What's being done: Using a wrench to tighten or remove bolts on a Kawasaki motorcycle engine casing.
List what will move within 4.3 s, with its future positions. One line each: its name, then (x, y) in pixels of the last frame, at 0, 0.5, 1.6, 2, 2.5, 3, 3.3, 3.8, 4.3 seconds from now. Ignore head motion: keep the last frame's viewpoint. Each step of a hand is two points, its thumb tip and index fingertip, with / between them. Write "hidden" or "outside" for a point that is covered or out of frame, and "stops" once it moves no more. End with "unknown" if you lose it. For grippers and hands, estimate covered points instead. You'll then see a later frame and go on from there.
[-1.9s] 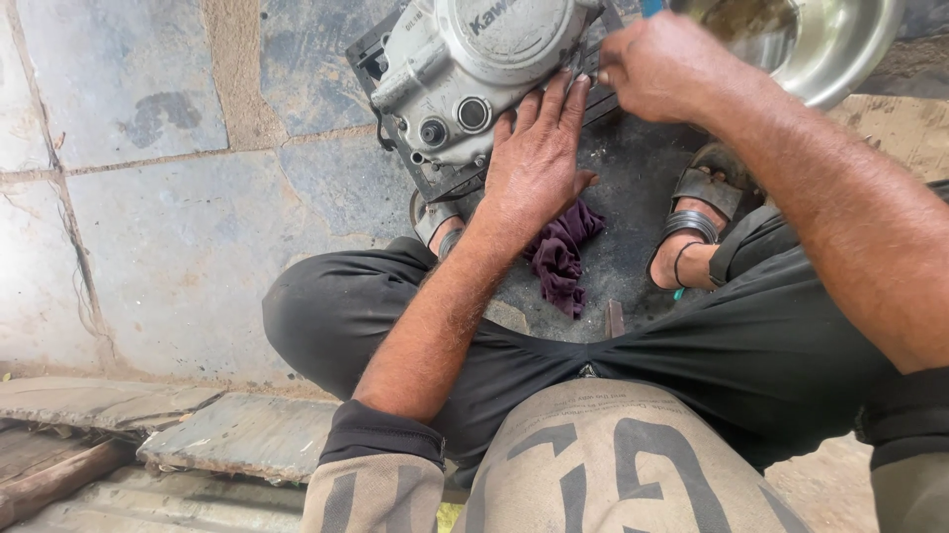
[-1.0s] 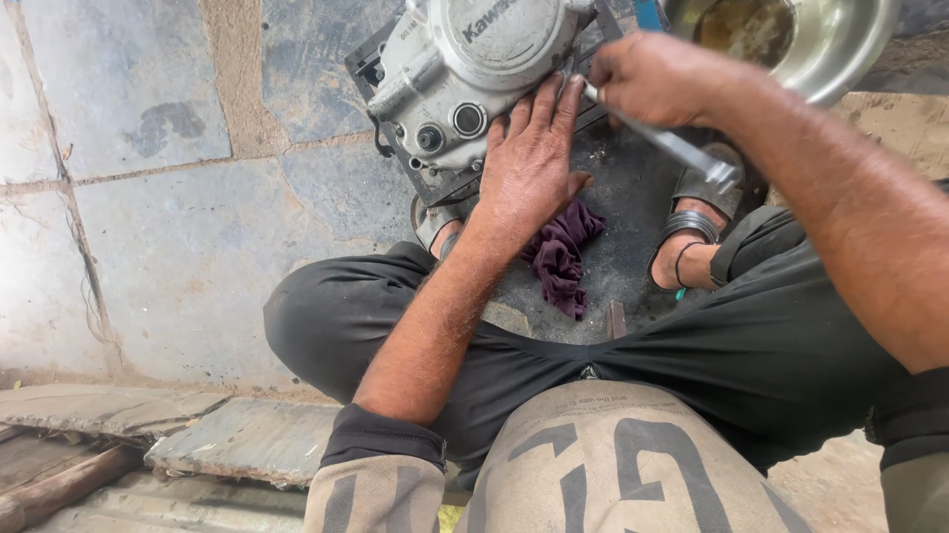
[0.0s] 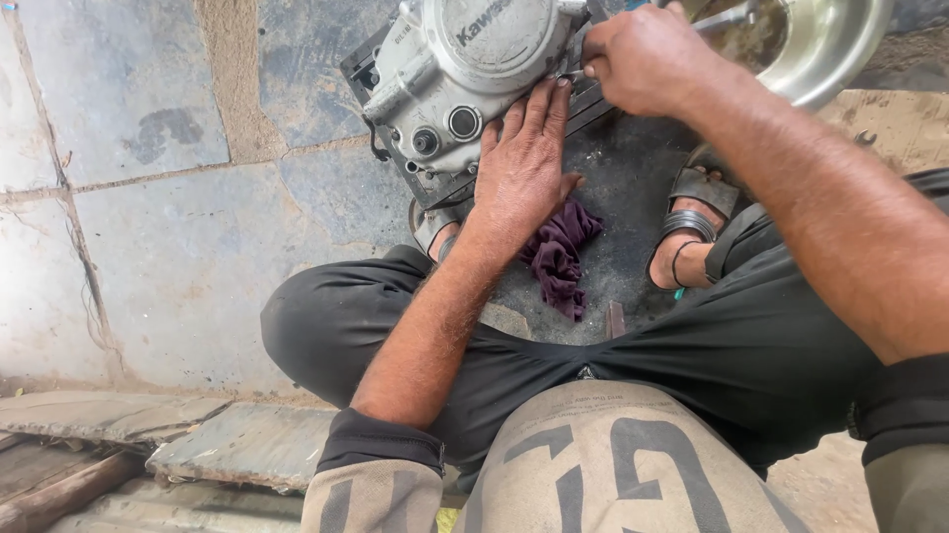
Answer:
long silver ring wrench: (661, 44) (658, 41) (651, 46) (659, 100) (649, 127) (651, 47) (644, 138) (662, 92) (666, 56)
right hand: (595, 69)/(592, 64) (598, 69)/(594, 64) (591, 76)/(595, 67) (595, 91)/(587, 85) (590, 89)/(590, 85) (594, 74)/(594, 60) (589, 101)/(587, 105) (593, 80)/(591, 69) (599, 83)/(595, 72)

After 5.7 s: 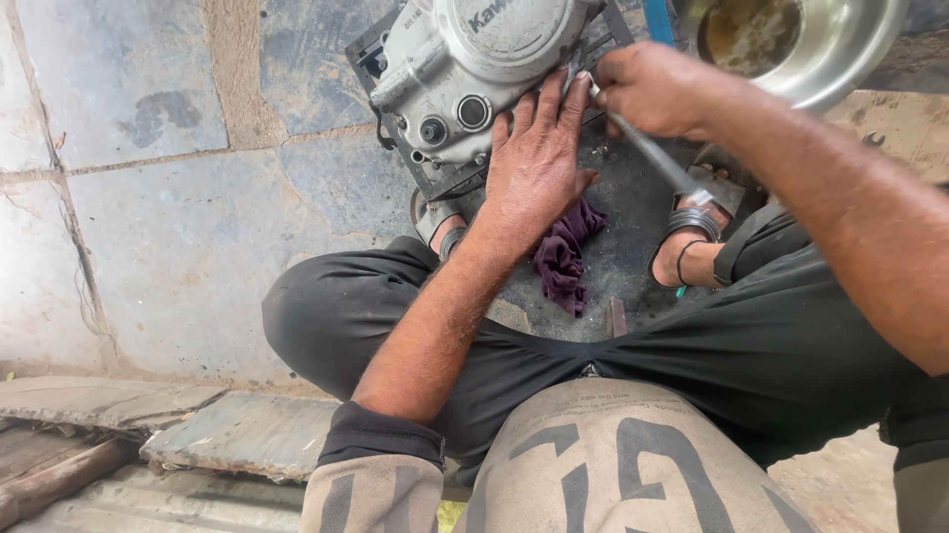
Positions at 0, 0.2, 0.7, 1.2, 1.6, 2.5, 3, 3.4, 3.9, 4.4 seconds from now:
long silver ring wrench: (644, 142) (678, 80) (636, 150) (691, 48) (681, 92) (685, 84) (634, 149) (689, 81) (689, 38) (666, 131)
right hand: (599, 95)/(602, 99) (612, 73)/(609, 65) (601, 104)/(592, 106) (606, 69)/(615, 59) (614, 82)/(605, 76) (615, 76)/(609, 72) (608, 94)/(603, 97) (637, 74)/(624, 72) (625, 64)/(624, 52) (615, 100)/(605, 99)

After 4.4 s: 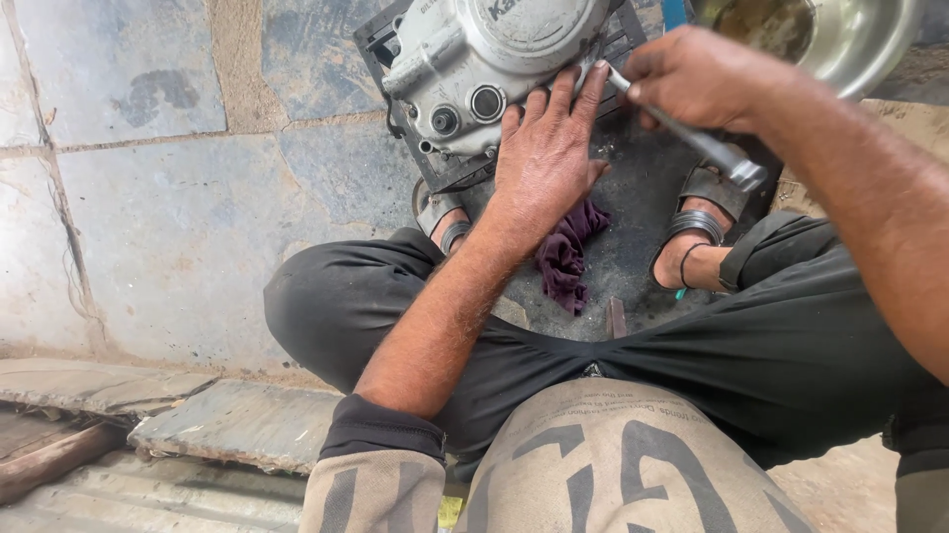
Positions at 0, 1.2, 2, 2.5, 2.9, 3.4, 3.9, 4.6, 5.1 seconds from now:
long silver ring wrench: (679, 127) (711, 33) (703, 81) (704, 31) (650, 143) (682, 84) (696, 42) (690, 57) (614, 162)
right hand: (630, 93)/(619, 93) (631, 51)/(634, 38) (628, 70)/(630, 62) (623, 57)/(632, 46) (613, 94)/(603, 93) (620, 79)/(619, 71) (626, 68)/(629, 65) (632, 68)/(628, 62) (603, 109)/(596, 110)

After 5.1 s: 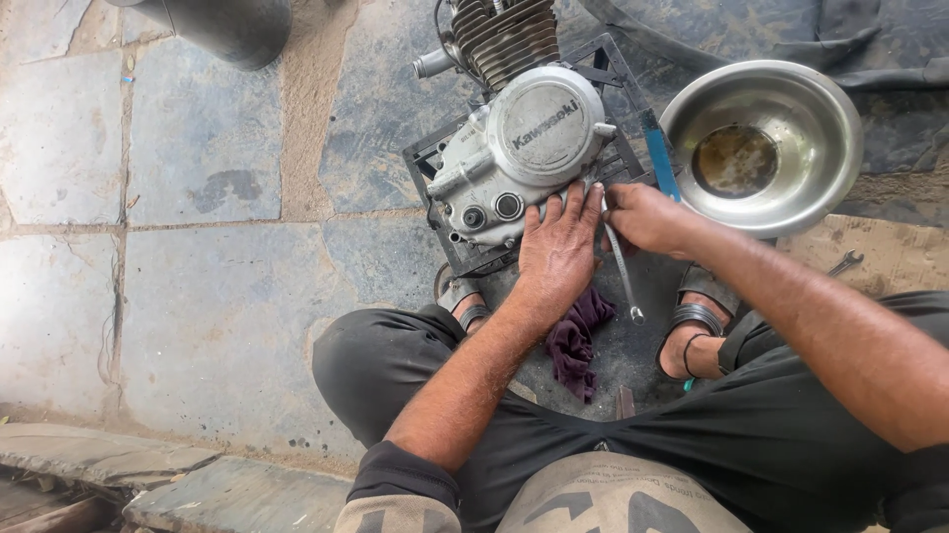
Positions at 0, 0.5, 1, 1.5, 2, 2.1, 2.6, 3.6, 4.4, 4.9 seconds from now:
long silver ring wrench: (618, 255) (680, 183) (626, 252) (687, 178) (685, 204) (684, 199) (642, 243) (686, 185) (693, 155) (651, 244)
right hand: (609, 211)/(603, 212) (627, 179)/(628, 173) (614, 212)/(612, 208) (622, 188)/(632, 183) (630, 190)/(625, 189) (632, 187)/(635, 183) (615, 206)/(619, 212) (631, 179)/(635, 176) (628, 168)/(642, 163) (617, 204)/(612, 217)

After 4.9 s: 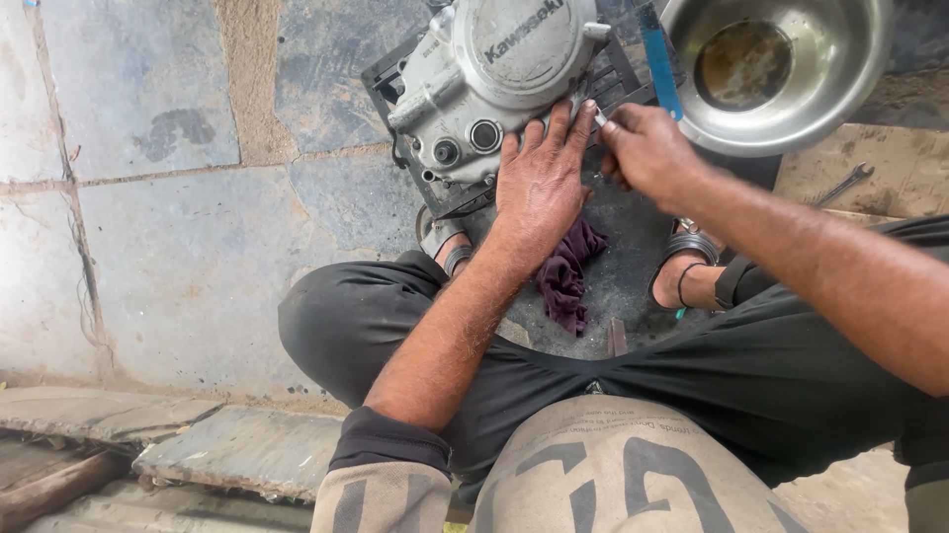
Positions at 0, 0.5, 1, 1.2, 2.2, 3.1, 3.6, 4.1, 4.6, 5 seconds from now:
long silver ring wrench: (644, 169) (691, 86) (686, 73) (687, 76) (676, 127) (645, 130) (633, 144) (617, 181) (640, 150) (627, 139)
left hand: (584, 196)/(589, 100) (592, 204)/(584, 100) (584, 205)/(583, 101) (586, 206)/(581, 102) (591, 213)/(583, 101) (517, 135)/(501, 144) (532, 162)/(523, 133) (520, 193)/(536, 135) (520, 132)/(465, 75) (536, 140)/(450, 62)
right hand: (604, 126)/(599, 142) (606, 106)/(624, 93) (619, 112)/(654, 94) (615, 110)/(651, 93) (606, 118)/(644, 132) (573, 144)/(604, 136) (568, 151)/(585, 143) (568, 158)/(573, 160) (583, 143)/(579, 135) (568, 143)/(577, 135)

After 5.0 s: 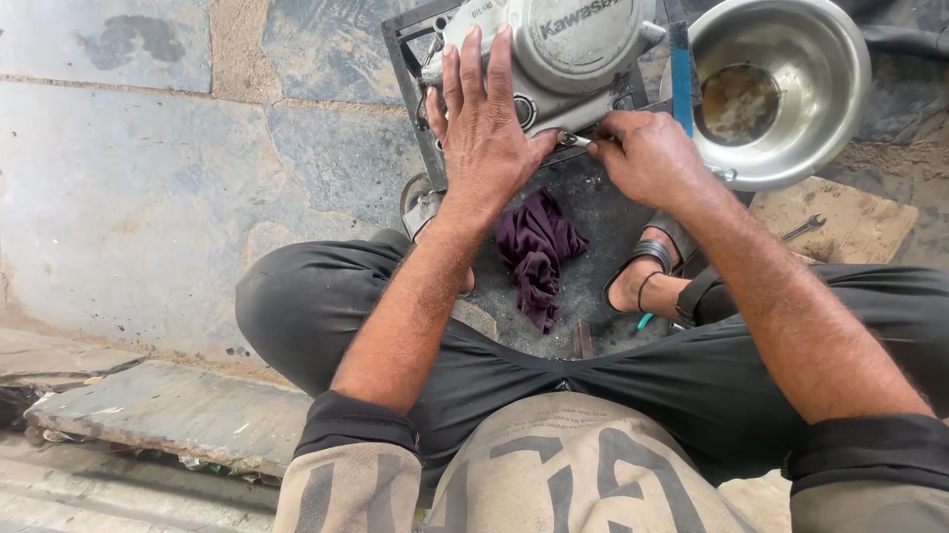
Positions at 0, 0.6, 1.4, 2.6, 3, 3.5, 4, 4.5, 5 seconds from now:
long silver ring wrench: (649, 155) (637, 182) (653, 143) (656, 151) (646, 146) (632, 177) (570, 211) (638, 165) (616, 195)
left hand: (562, 137)/(505, 36) (569, 141)/(505, 34) (514, 185)/(553, 133) (543, 115)/(486, 29) (556, 133)/(494, 30) (557, 125)/(493, 29) (558, 127)/(498, 27) (559, 128)/(498, 35) (558, 130)/(500, 39)
right hand: (593, 146)/(600, 141) (590, 154)/(580, 155) (592, 140)/(593, 135) (595, 138)/(591, 139) (588, 140)/(595, 132) (585, 149)/(582, 165) (568, 166)/(557, 171) (594, 143)/(591, 135) (581, 160)/(576, 161)

